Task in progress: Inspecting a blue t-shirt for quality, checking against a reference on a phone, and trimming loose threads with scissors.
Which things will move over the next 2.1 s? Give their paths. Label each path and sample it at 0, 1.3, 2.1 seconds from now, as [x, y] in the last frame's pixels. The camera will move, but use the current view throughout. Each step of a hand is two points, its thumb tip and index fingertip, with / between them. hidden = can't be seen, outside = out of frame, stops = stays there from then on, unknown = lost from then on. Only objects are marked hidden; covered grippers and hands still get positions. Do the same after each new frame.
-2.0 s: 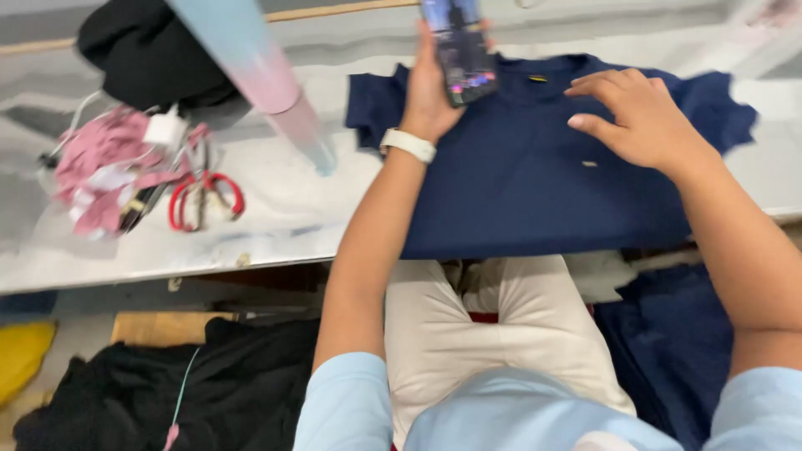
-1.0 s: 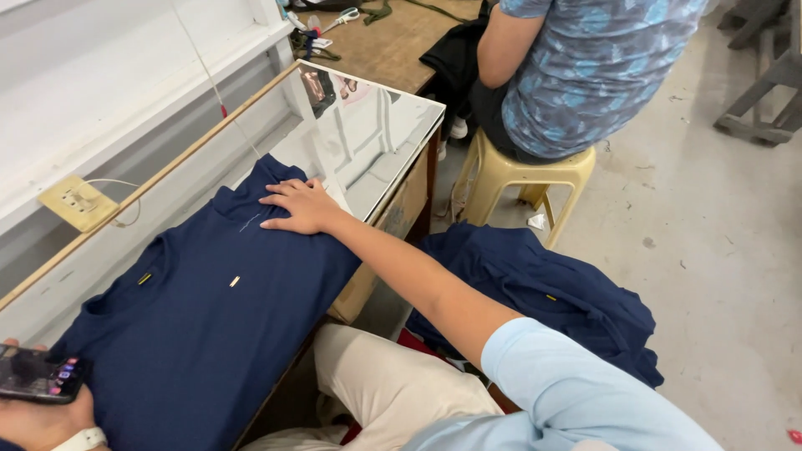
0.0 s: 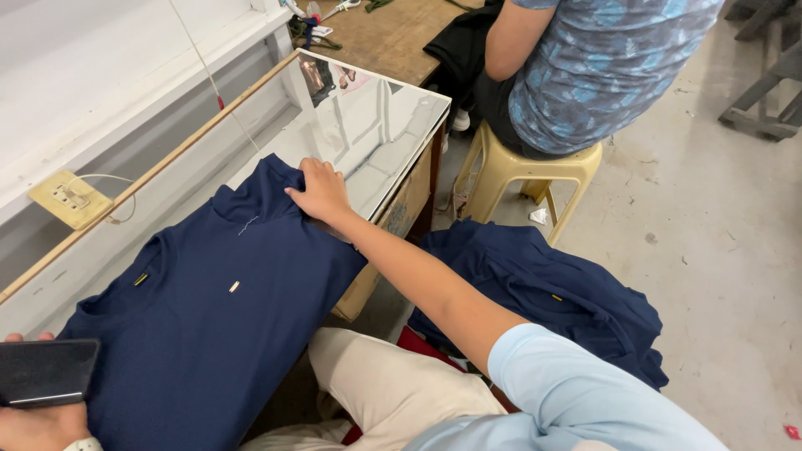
black smartphone: [30, 373] [39, 345] [20, 358]
left hand: outside outside/[41, 318] outside/[6, 325]
right hand: [285, 188]/[301, 180] [306, 189]/[321, 172] [311, 169]/[333, 180]

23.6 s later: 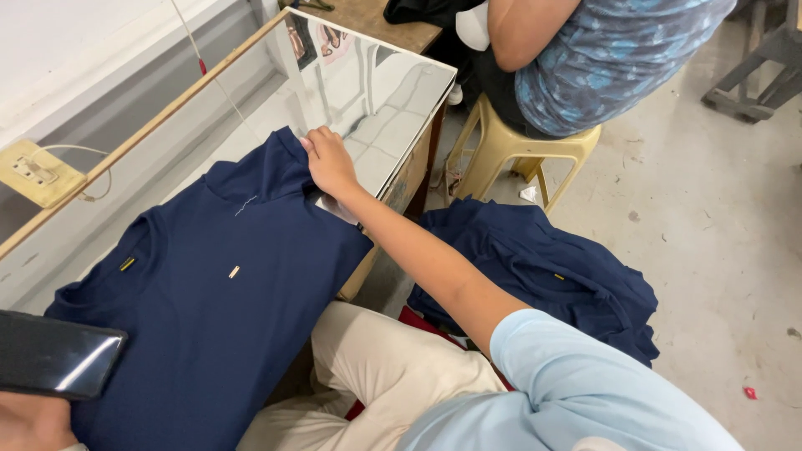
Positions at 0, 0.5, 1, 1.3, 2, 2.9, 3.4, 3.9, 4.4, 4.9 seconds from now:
black smartphone: hidden hidden [34, 361] [35, 363] [34, 362] [31, 363] [43, 345] [35, 340] [42, 340] [43, 341]
right hand: [301, 138]/[306, 152] [300, 144]/[299, 153] [301, 144]/[294, 156] [300, 146]/[295, 158] [299, 147]/[293, 159] [298, 149]/[292, 160] [316, 141]/[310, 150] [313, 132]/[311, 137] [319, 127]/[317, 136] [319, 128]/[317, 137]

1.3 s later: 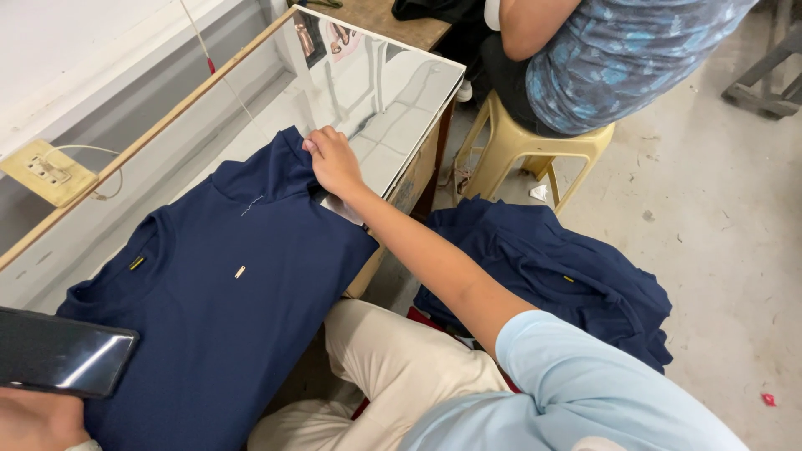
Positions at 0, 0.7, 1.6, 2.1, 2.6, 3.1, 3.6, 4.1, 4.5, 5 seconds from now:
black smartphone: [54, 353] [53, 353] [51, 354] [62, 336] [54, 331] [61, 331] [62, 333] [60, 334] stops
left hand: outside/[1, 328] outside [29, 356]/[27, 342] outside outside outside outside outside outside outside
right hand: [312, 142]/[306, 154] [310, 142]/[305, 155] [310, 144]/[304, 156] [327, 137]/[322, 146] [325, 128]/[323, 133] stops

